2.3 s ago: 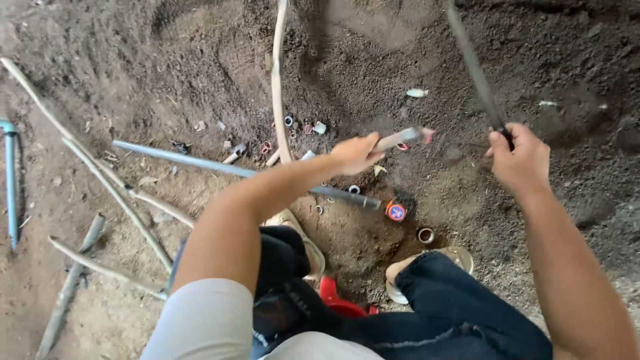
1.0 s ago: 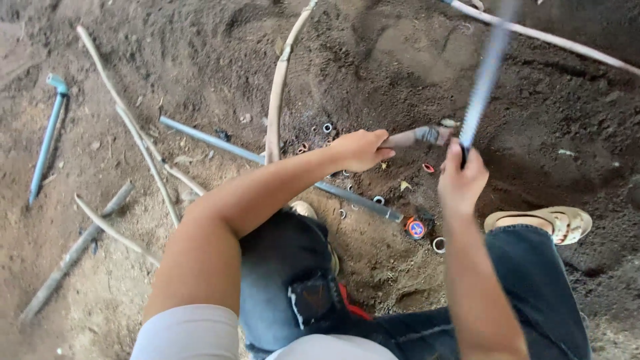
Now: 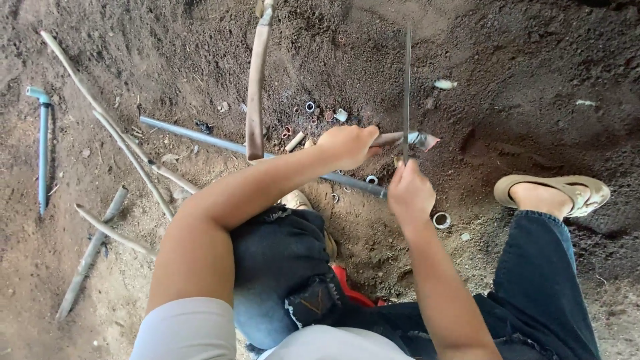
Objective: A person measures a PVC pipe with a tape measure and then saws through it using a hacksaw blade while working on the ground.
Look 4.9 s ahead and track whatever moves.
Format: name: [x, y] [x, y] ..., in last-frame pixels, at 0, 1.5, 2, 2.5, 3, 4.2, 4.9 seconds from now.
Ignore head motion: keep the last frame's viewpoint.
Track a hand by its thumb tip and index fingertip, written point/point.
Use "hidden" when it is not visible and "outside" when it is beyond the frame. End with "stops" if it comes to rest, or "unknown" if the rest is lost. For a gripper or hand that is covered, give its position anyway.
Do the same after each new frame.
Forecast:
hacksaw blade: [407, 95] [382, 115] [394, 92] [397, 108] [384, 152] [383, 156] [384, 105]
long bent beige pipe with taped end: [391, 138] [366, 119] [379, 141] [380, 157] [367, 137] [363, 126] [370, 153]
left hand: [375, 156]/[366, 148] [357, 131]/[345, 132] [365, 157]/[356, 149] [360, 172]/[354, 166] [358, 152]/[347, 146] [356, 138]/[344, 134] [352, 149]/[349, 142]
right hand: [401, 164]/[397, 178] [375, 185]/[382, 196] [387, 161]/[390, 173] [382, 175]/[386, 186] [378, 218]/[385, 216] [376, 214]/[383, 219] [375, 174]/[382, 182]

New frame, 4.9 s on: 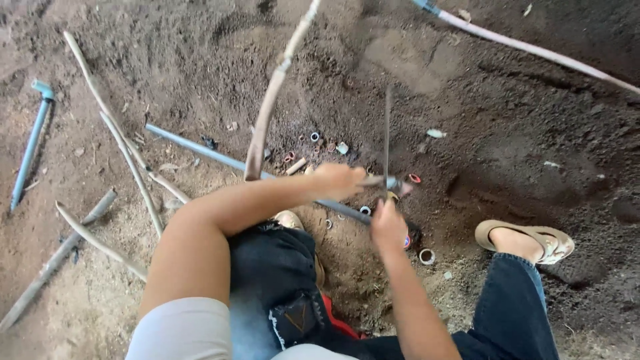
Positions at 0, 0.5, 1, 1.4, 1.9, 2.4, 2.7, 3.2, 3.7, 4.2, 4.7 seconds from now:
hacksaw blade: [387, 142] [380, 172] [379, 188] [388, 149] [399, 137] [399, 134] [378, 185] [383, 162] [393, 147] [378, 191] [373, 207]
long bent beige pipe with taped end: [374, 181] [368, 157] [364, 153] [374, 156] [380, 179] [380, 181] [364, 151] [371, 150] [382, 179] [367, 164] [364, 161]
left hand: [358, 175]/[355, 169] [338, 175]/[345, 163] [358, 162]/[343, 160] [359, 177]/[350, 172] [360, 189]/[355, 186] [361, 193]/[355, 189] [356, 164]/[341, 157] [362, 163]/[350, 162] [369, 193]/[359, 186] [358, 179]/[347, 176] [356, 172]/[343, 172]
right hand: [373, 202]/[378, 211] [368, 224]/[371, 234] [373, 239]/[371, 249] [378, 212]/[380, 218] [385, 194]/[385, 204] [382, 190]/[384, 201] [369, 245]/[376, 245] [378, 221]/[382, 224] [385, 209]/[384, 221] [377, 253]/[380, 257] [372, 272]/[374, 261]

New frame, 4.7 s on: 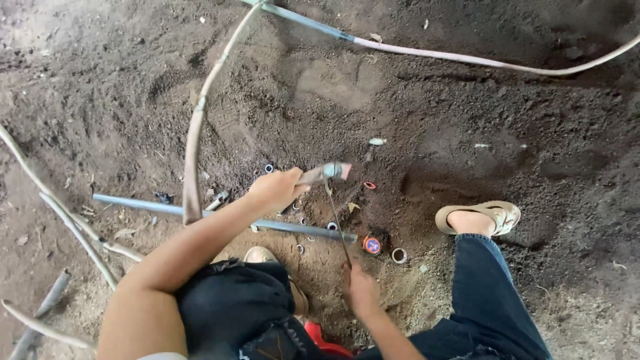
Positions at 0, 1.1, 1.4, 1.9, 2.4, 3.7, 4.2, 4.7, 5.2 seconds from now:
hacksaw blade: [336, 218] [335, 199] [328, 164] [323, 189] [329, 222] [344, 160] [346, 172] [339, 181] [346, 123]
long bent beige pipe with taped end: [312, 176] [313, 179] [324, 202] [313, 183] [304, 166] [325, 172] [326, 175] [316, 165] [338, 185]
left hand: [306, 188]/[295, 191] [308, 190]/[298, 190] [326, 216]/[316, 209] [314, 201]/[301, 197] [299, 178]/[288, 177] [316, 185]/[307, 180] [318, 189]/[307, 183] [308, 181]/[297, 176] [325, 197]/[321, 192]
right hand: [350, 280]/[350, 269] [331, 237]/[339, 240] [327, 224]/[333, 229] [328, 245]/[333, 246] [337, 262]/[331, 268] [348, 230]/[346, 227] [350, 236]/[350, 238] [341, 247]/[349, 255] [346, 196]/[352, 204]

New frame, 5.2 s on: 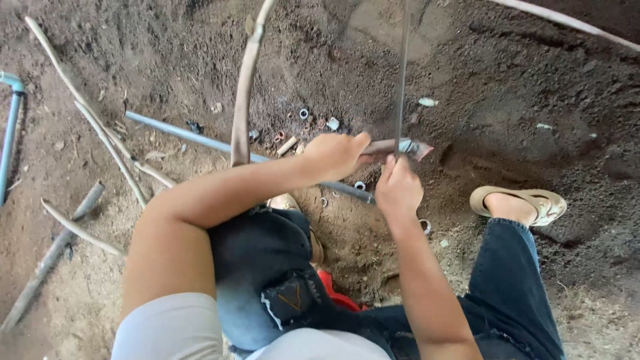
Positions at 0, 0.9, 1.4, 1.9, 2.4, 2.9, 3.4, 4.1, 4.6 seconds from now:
hacksaw blade: [402, 78] [380, 154] [390, 111] [379, 125] [379, 128] [425, 110] [402, 113] [384, 146] [380, 123]
long bent beige pipe with taped end: [382, 147] [364, 124] [375, 146] [361, 100] [359, 100] [379, 129] [380, 136] [364, 122] [363, 120]
left hand: [366, 157]/[361, 151] [354, 139]/[342, 131] [362, 156]/[353, 151] [356, 115]/[341, 114] [355, 115]/[336, 112] [364, 143]/[356, 132] [365, 149]/[359, 138] [351, 137]/[343, 126] [350, 131]/[343, 127]
right hand: [385, 160]/[389, 169] [367, 215]/[371, 226] [379, 173]/[384, 188] [378, 193]/[377, 197] [377, 199]/[381, 206] [411, 188]/[401, 184] [397, 192]/[393, 198] [378, 216]/[382, 230] [373, 202]/[378, 216]

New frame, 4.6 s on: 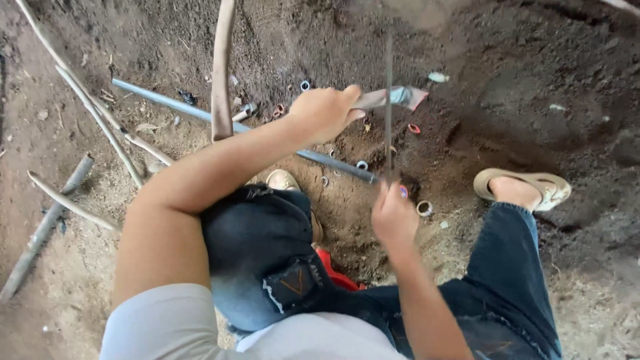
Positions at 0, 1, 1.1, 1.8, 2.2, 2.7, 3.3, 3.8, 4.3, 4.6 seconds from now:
hacksaw blade: [389, 102] [403, 93] [401, 104] [402, 98] [389, 119] [394, 105] [391, 105] [399, 90] [394, 81] [371, 153]
long bent beige pipe with taped end: [373, 99] [382, 132] [379, 142] [386, 142] [378, 109] [383, 116] [381, 121] [386, 136] [383, 132] [362, 118]
left hand: [358, 111]/[350, 106] [368, 140]/[361, 133] [366, 148]/[357, 142] [375, 152]/[364, 150] [365, 117]/[357, 118] [367, 129]/[357, 131] [348, 137]/[352, 125] [374, 147]/[360, 144] [369, 142]/[360, 143] [356, 125]/[340, 131]
right hand: [377, 186]/[382, 201] [386, 167]/[381, 177] [381, 179]/[380, 192] [387, 175]/[385, 187] [372, 195]/[376, 208] [376, 182]/[381, 197] [377, 180]/[381, 194] [382, 166]/[384, 179] [380, 155]/[382, 166] [370, 213]/[367, 224]

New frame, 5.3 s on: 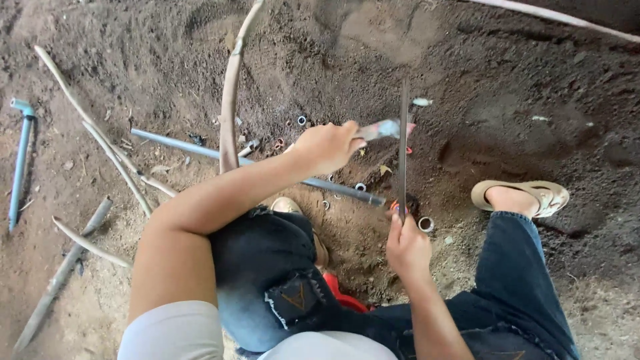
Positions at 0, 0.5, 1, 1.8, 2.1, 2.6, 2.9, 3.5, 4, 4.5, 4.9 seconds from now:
hacksaw blade: [403, 148] [389, 139] [383, 111] [372, 122] [369, 134] [361, 154] [376, 107] [378, 115] [382, 119] [370, 139] [377, 139]
long bent beige pipe with taped end: [369, 132] [375, 145] [373, 150] [363, 130] [364, 154] [350, 122] [371, 155] [372, 147] [375, 154] [363, 135] [368, 131]
left hand: [358, 142]/[352, 142] [366, 150]/[356, 151] [361, 156]/[354, 156] [343, 149]/[341, 142] [332, 168]/[333, 159] [347, 136]/[333, 136] [361, 168]/[351, 164] [361, 152]/[354, 153] [362, 163]/[357, 159] [352, 143]/[344, 144] [346, 144]/[350, 138]
right hand: [394, 217]/[389, 222] [381, 211]/[384, 217] [374, 178]/[378, 191] [367, 191]/[372, 207] [373, 198]/[380, 210] [362, 218]/[367, 231] [367, 179]/[372, 190] [370, 186]/[376, 199] [376, 187]/[376, 202] [371, 206]/[376, 217] [370, 204]/[376, 215]

